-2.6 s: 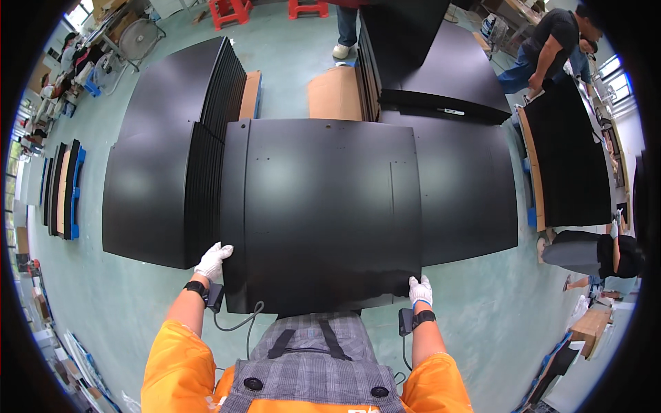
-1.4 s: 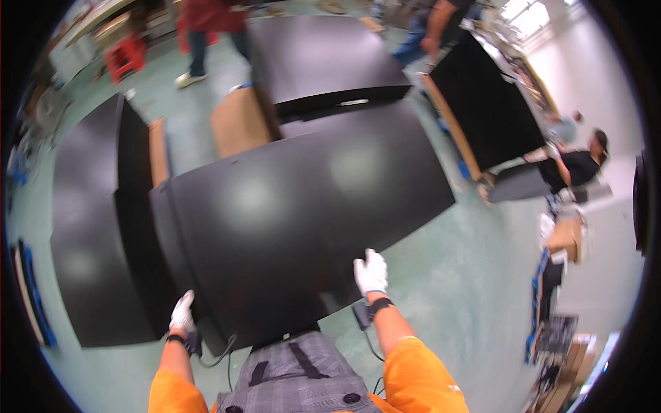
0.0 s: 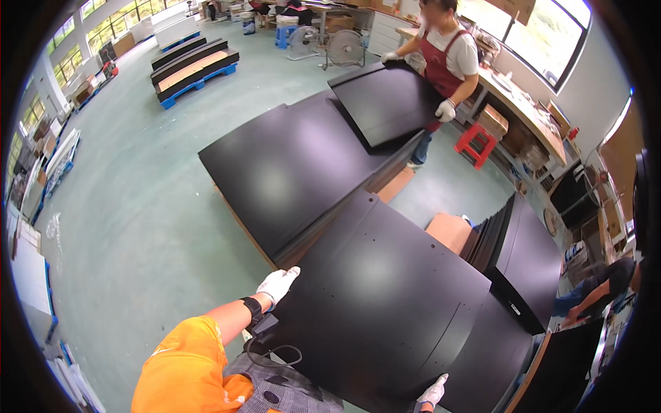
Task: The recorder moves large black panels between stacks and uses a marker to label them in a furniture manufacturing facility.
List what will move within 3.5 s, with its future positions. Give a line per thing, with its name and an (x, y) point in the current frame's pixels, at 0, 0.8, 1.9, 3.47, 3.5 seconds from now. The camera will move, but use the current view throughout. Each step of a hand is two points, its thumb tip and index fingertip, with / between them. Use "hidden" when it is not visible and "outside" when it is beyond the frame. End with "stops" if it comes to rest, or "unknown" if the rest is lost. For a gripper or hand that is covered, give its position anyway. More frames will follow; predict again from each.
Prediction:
large black panel: (372, 305) (273, 200) (286, 170) stops
left hand: (296, 269)/(289, 283) (205, 174)/(202, 188) (235, 135)/(228, 145) (235, 148)/(228, 137) (234, 147)/(227, 137)
right hand: (448, 373)/(433, 375) (357, 272)/(346, 284) (313, 229)/(311, 245) (300, 234)/(316, 243) (300, 233)/(315, 242)

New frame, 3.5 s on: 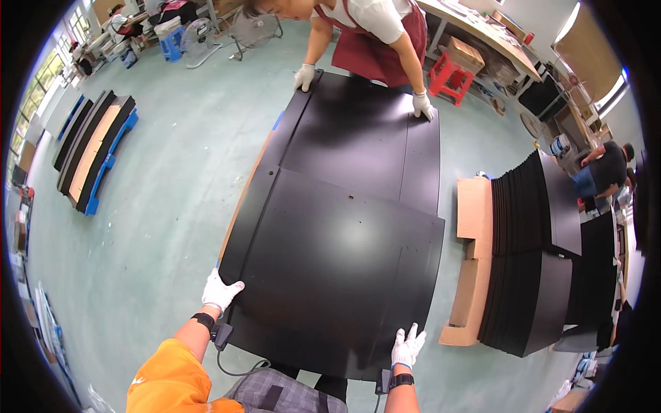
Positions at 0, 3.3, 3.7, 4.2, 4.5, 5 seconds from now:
right hand: (401, 332)/(417, 325) (329, 358)/(336, 356) (374, 377)/(380, 379) (384, 358)/(399, 361) stops

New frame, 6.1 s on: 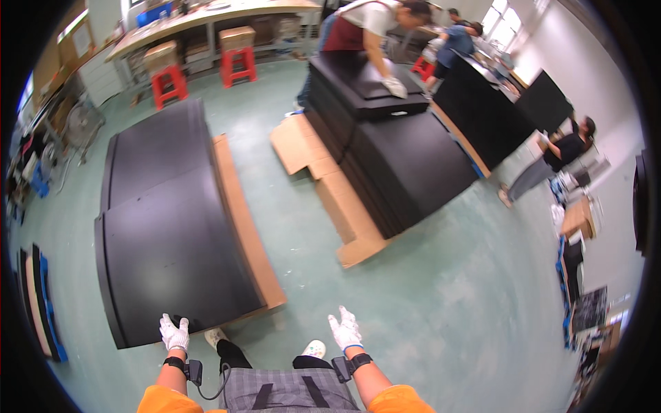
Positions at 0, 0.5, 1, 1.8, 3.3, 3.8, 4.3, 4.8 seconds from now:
white marker pen: (399, 114) (399, 114) (399, 114) (399, 114) (437, 178) (458, 317) (287, 193) (235, 208)
left hand: (185, 321)/(164, 314) (300, 229)/(274, 217) (374, 170)/(356, 159) (402, 131)/(393, 121) (426, 187)/(420, 178) (440, 359)/(439, 361) outside (141, 381)/(140, 373)
right hand: (333, 317)/(345, 307) (408, 291)/(409, 291) (441, 230)/(442, 233) (427, 174)/(432, 160) (425, 178)/(424, 186) (460, 324)/(459, 328) (278, 193)/(269, 201) (219, 202)/(216, 202)

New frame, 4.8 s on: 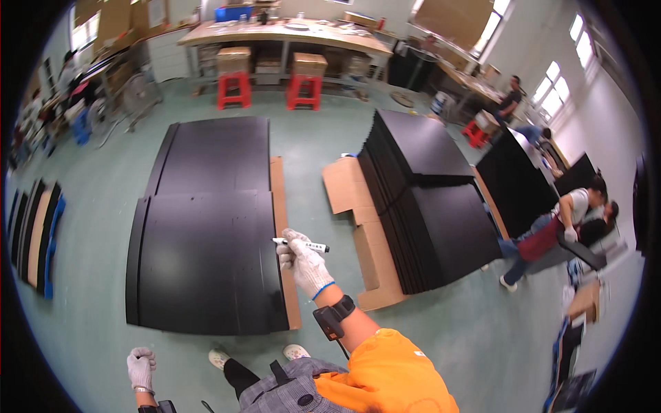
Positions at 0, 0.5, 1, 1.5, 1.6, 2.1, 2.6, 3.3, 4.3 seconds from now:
white marker pen: (302, 245) (294, 278) (270, 250) (242, 208) (234, 204) (223, 200) stops
left hand: (146, 357)/(147, 351) (162, 258)/(165, 256) (173, 241)/(172, 240) (176, 231)/(176, 231) (175, 233)/(174, 233) stops
right hand: (292, 238)/(287, 235) (293, 265)/(289, 268) (266, 242)/(262, 243) (230, 199)/(232, 203) (221, 195)/(224, 200) (208, 193)/(212, 195) stops

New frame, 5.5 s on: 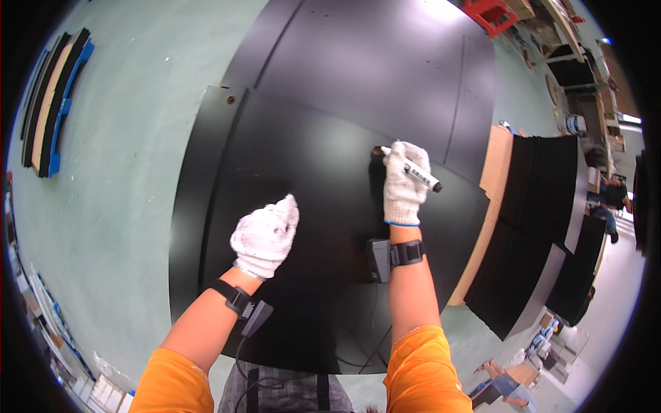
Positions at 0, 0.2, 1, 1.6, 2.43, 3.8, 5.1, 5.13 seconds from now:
white marker pen: (411, 169) (415, 168) (296, 111) (287, 106) (290, 106) (288, 106) (403, 388) (403, 394)
left hand: (286, 211)/(288, 207) (289, 209)/(288, 201) (226, 207)/(226, 204) (234, 216)/(233, 202) (235, 213)/(232, 203) (232, 212)/(230, 204) (315, 351)/(314, 338) (329, 362)/(330, 351)
right hand: (391, 146)/(395, 147) (397, 144)/(399, 146) (273, 92)/(282, 94) (266, 86)/(273, 91) (265, 86)/(273, 92) (266, 87)/(272, 93) (402, 386)/(402, 375) (404, 392)/(403, 381)

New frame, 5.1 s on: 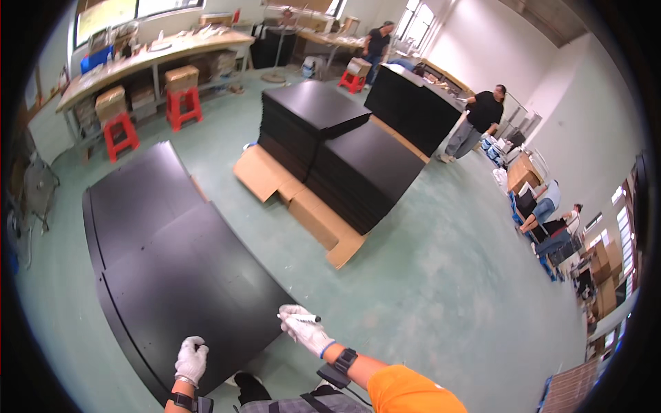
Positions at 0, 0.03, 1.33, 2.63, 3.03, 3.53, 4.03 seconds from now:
white marker pen: (299, 318) (310, 321) (504, 207) (461, 160) (452, 150) (454, 139) (455, 135)
left hand: (204, 349)/(199, 343) (216, 348)/(210, 341) (474, 201)/(477, 194) (454, 160)/(452, 157) (451, 142)/(447, 145) (452, 135)/(451, 134) (453, 131)/(452, 130)
right hand: (283, 316)/(282, 313) (295, 318)/(292, 315) (500, 198)/(496, 199) (466, 160)/(461, 160) (456, 151)/(447, 153) (456, 140)/(448, 142) (457, 136)/(449, 138)

